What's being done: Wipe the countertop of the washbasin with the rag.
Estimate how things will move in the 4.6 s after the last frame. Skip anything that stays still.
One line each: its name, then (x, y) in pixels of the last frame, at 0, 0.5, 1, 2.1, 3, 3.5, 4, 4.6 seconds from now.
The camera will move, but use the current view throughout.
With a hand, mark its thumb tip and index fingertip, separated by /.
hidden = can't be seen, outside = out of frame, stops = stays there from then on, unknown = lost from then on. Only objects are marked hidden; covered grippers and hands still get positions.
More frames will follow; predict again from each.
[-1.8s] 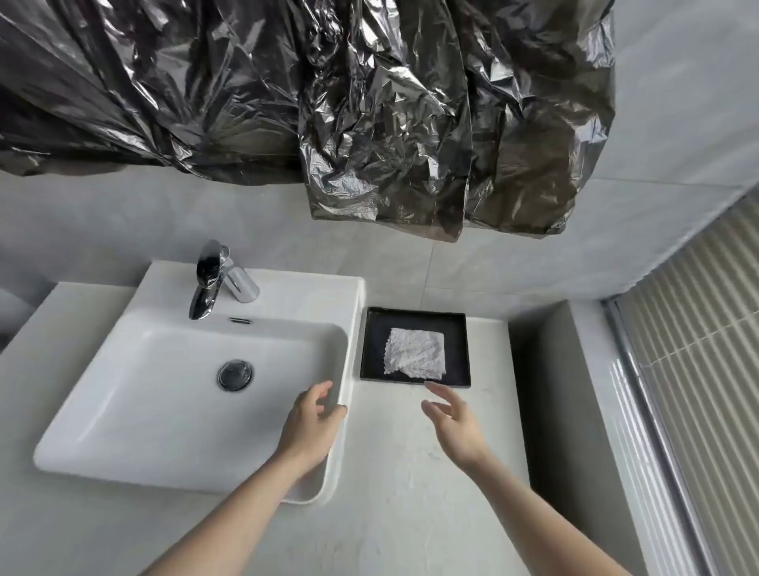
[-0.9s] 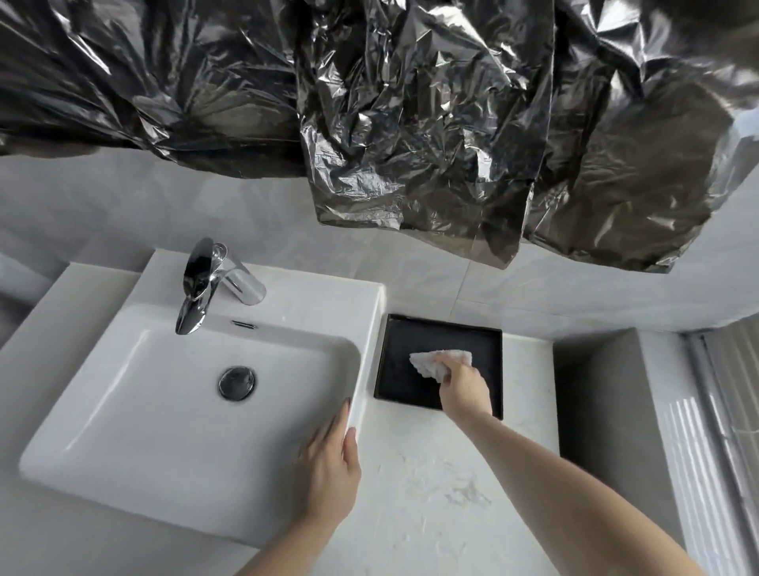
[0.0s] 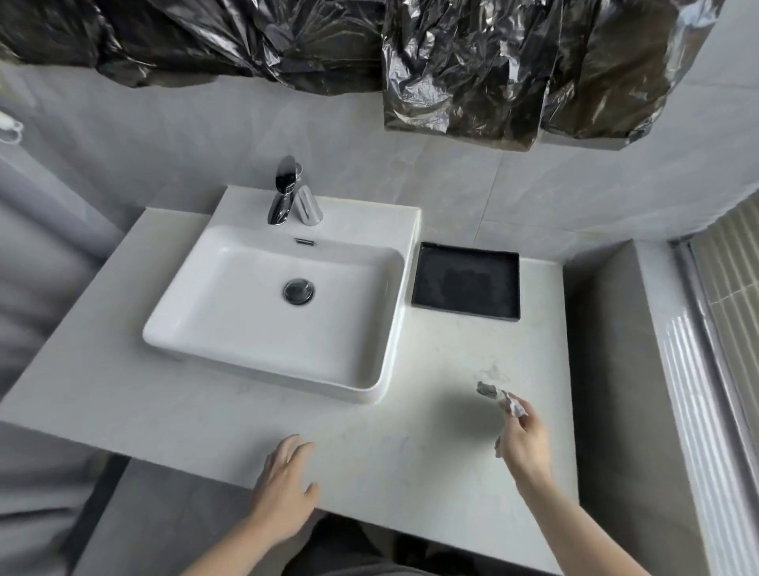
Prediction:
small light gray rag: (504, 405) (440, 376) (440, 375) (476, 350) (500, 369) (403, 365) (540, 395) (427, 414)
left hand: (316, 481)/(313, 441) (311, 452)/(300, 421) (317, 445)/(298, 417) stops
right hand: (510, 397)/(492, 392) (433, 410)/(441, 377) (420, 381)/(438, 356) (460, 355)/(472, 332) (498, 384)/(507, 362) (407, 373)/(408, 348) (541, 411)/(550, 386) (409, 425)/(424, 390)

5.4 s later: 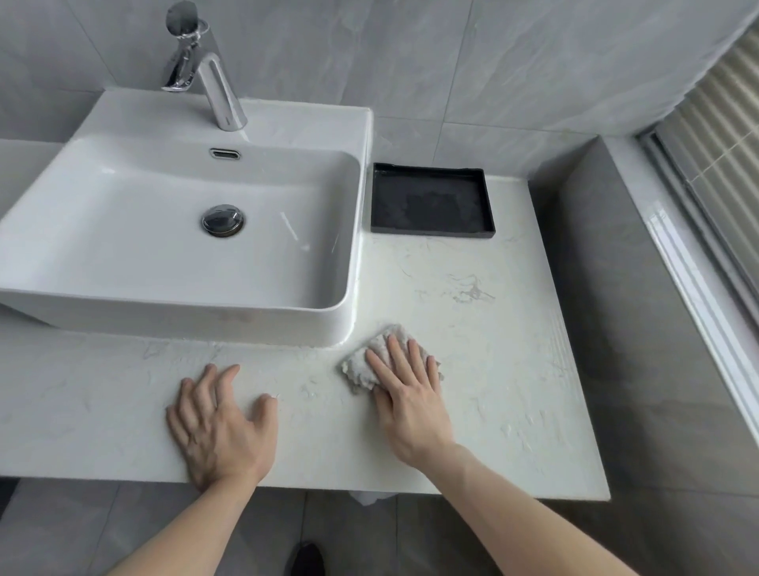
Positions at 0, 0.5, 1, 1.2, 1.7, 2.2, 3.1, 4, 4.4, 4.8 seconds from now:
small light gray rag: (387, 361) (508, 353) (445, 373) (545, 367) (387, 389) (539, 365) (497, 395) (475, 331) (409, 341) (528, 331)
right hand: (379, 383)/(373, 346) (477, 361)/(498, 330) (435, 388)/(429, 354) (541, 375)/(523, 354) (370, 411)/(362, 376) (543, 373)/(522, 360) (501, 419)/(494, 381) (483, 340)/(464, 327) (388, 363)/(392, 326) (505, 334)/(514, 308)

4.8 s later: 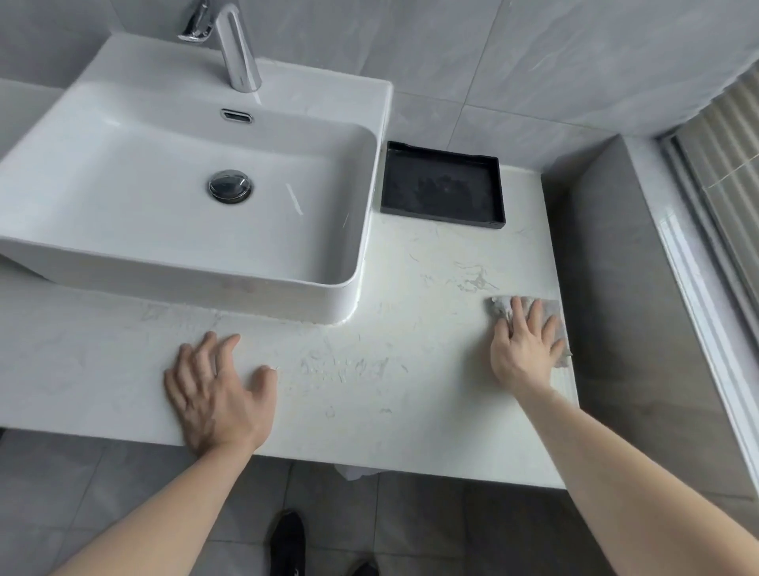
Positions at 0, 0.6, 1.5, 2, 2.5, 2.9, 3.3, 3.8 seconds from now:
small light gray rag: (529, 324) (436, 398) (387, 397) (459, 350) (390, 447) (521, 388) (392, 370) (356, 382)
left hand: (262, 372)/(233, 344) (262, 373)/(234, 343) (262, 371)/(233, 342) (262, 371)/(234, 342) (263, 372)/(233, 343) (262, 371)/(233, 343) (260, 373)/(234, 342) (243, 391)/(237, 354)
right hand: (505, 325)/(517, 300) (416, 424)/(414, 380) (349, 410)/(375, 362) (430, 353)/(446, 322) (372, 474)/(365, 425) (499, 389)/(514, 356) (366, 389)/(375, 344) (365, 404)/(355, 363)

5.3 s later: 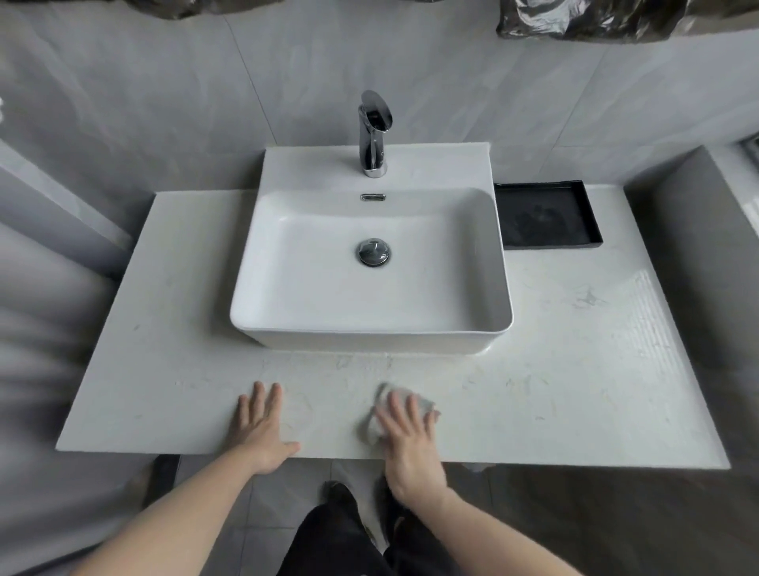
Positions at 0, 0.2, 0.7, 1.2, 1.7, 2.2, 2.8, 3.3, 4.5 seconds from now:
small light gray rag: (401, 413) (366, 443) (459, 377) (284, 434) (467, 384) (315, 374) (437, 391) (315, 369) (456, 381)
left hand: (298, 443)/(274, 385) (294, 447)/(277, 393) (209, 447)/(200, 409) (155, 462)/(162, 413) (208, 398)/(193, 367) (203, 397)/(189, 367) stops
right hand: (388, 446)/(380, 403) (373, 461)/(346, 438) (443, 384)/(442, 367) (275, 457)/(260, 430) (464, 394)/(455, 383) (284, 394)/(299, 367) (428, 394)/(433, 378) (305, 382)/(313, 358) (439, 392)/(457, 365)

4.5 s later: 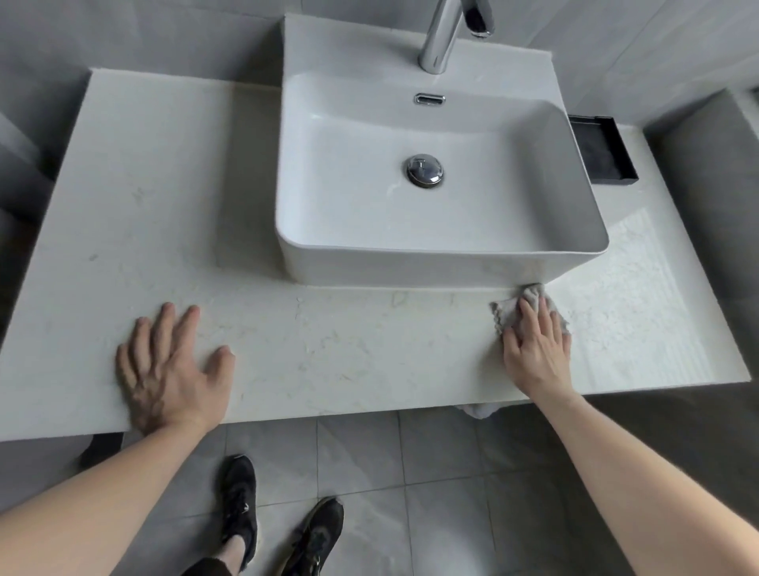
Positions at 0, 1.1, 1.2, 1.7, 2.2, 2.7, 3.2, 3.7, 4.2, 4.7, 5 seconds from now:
small light gray rag: (528, 315) (550, 333) (562, 340) (347, 380) (470, 321) (333, 341) (487, 325) (287, 356) (429, 328) (224, 372) (289, 358)
left hand: (219, 353)/(190, 312) (221, 353)/(191, 314) (221, 354)/(191, 314) (221, 354)/(192, 315) (220, 354)/(191, 315) (221, 353)/(192, 313) (220, 353)/(191, 314) (216, 354)/(191, 313) (190, 366)/(189, 329) (29, 337)/(0, 314) (14, 334)/(44, 334)
right hand: (510, 328)/(526, 298) (534, 347)/(552, 322) (546, 351)/(570, 331) (326, 404)/(339, 359) (476, 337)/(476, 310) (328, 370)/(334, 326) (491, 331)/(499, 306) (287, 377)/(290, 339) (427, 335)/(410, 324) (181, 387)/(209, 343) (262, 362)/(300, 324)

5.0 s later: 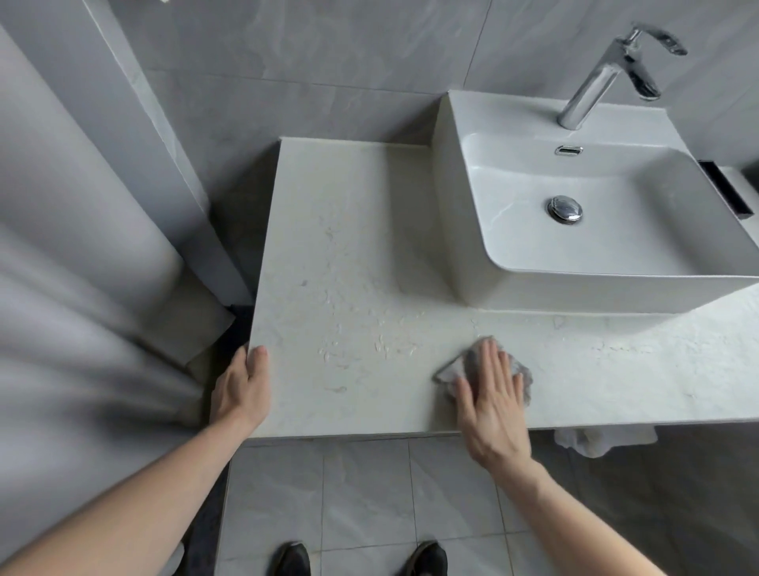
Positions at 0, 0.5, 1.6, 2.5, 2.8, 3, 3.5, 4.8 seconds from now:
small light gray rag: (484, 372) (380, 363) (348, 375) (319, 367) (371, 346) (459, 328) (274, 367) (371, 324)
left hand: (258, 346)/(257, 349) (259, 346)/(250, 354) (261, 344)/(252, 351) (258, 343)/(257, 352) (256, 343)/(251, 348) (253, 344)/(255, 359) (232, 354)/(258, 370) (220, 330)/(236, 319)
right hand: (463, 375)/(487, 342) (351, 386)/(363, 339) (331, 406)/(324, 357) (308, 392)/(308, 345) (374, 365)/(369, 335) (457, 341)/(460, 319) (272, 395)/(258, 360) (374, 335)/(372, 304)

